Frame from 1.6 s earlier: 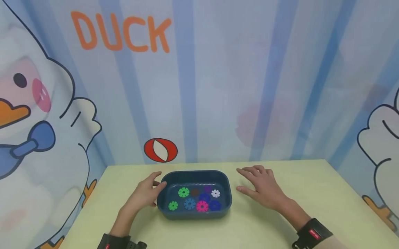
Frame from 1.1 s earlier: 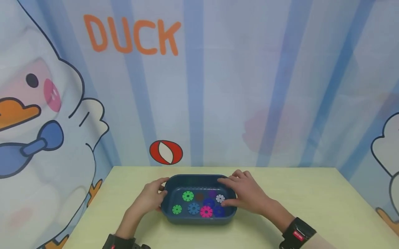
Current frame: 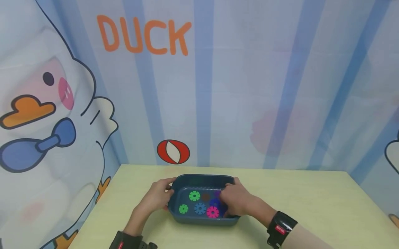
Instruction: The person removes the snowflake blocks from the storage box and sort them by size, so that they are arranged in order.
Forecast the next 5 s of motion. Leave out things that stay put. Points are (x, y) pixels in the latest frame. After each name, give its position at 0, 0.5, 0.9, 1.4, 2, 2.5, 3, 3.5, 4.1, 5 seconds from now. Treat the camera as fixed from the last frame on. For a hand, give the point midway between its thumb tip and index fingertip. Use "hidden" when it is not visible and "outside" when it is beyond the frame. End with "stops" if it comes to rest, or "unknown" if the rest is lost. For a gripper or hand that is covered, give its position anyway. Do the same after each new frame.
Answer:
small dark blue snowflake block: hidden (222, 203) (229, 187) (246, 181) (260, 192) (258, 196) stops
right hand: (222, 206) (217, 200) (222, 185) (237, 178) (250, 187) (251, 192) (248, 184) (227, 182) (213, 192) (210, 205)

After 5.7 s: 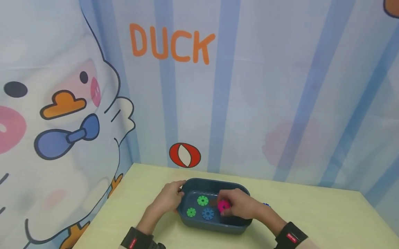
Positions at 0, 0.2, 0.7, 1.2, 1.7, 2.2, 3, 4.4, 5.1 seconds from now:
pink snowflake block: (224, 206) (228, 195) (239, 190) (254, 192) (268, 197) (277, 203) (279, 210) stops
right hand: (218, 203) (221, 193) (231, 186) (246, 188) (257, 192) (267, 198) (268, 205) (246, 187) (227, 193)

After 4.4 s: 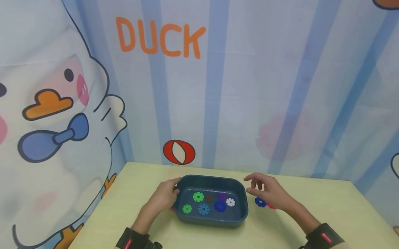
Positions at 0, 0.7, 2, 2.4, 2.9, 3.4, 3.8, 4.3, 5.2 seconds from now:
larger dark blue snowflake block: (220, 206) (220, 206) (220, 206) (220, 205) (222, 198) (231, 188) (245, 185) (265, 189) (285, 197)
right hand: (241, 181) (223, 188) (218, 200) (218, 200) (216, 194) (224, 186) (237, 182) (254, 186) (273, 193)

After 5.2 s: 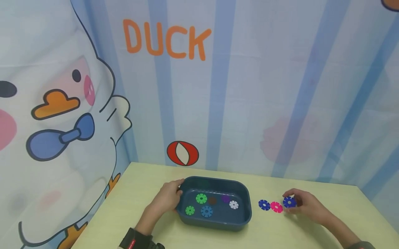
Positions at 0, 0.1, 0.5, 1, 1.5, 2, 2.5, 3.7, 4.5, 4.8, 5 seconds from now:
light blue snowflake block: (207, 211) (207, 211) (207, 211) (207, 211) (207, 211) (207, 211) (207, 211) (207, 211) (207, 211) (210, 206) (215, 200)
right hand: (277, 197) (277, 199) (277, 202) (276, 201) (263, 190) (246, 181) (227, 179) (205, 205) (204, 204) (206, 200) (211, 195)

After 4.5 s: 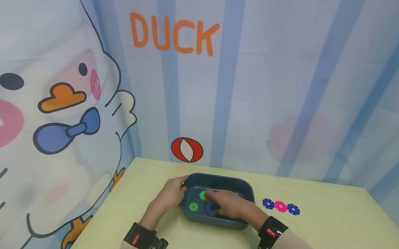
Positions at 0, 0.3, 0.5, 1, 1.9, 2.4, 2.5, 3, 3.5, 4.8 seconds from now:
light blue snowflake block: (211, 208) (213, 204) (218, 198) (236, 188) (265, 192) (279, 197) (283, 199) (294, 201) (305, 204) (308, 213)
right hand: (208, 201) (210, 198) (214, 193) (232, 182) (258, 186) (270, 189) (273, 190) (285, 193) (294, 196) (294, 193)

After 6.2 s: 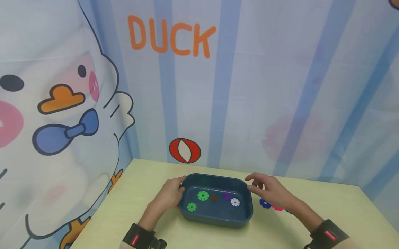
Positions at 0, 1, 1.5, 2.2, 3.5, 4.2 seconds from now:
larger green snowflake block: (203, 195) (203, 195) (203, 195) (203, 195) (199, 194) (210, 190)
right hand: (242, 179) (213, 181) (206, 183) (203, 191) (198, 188) (206, 187)

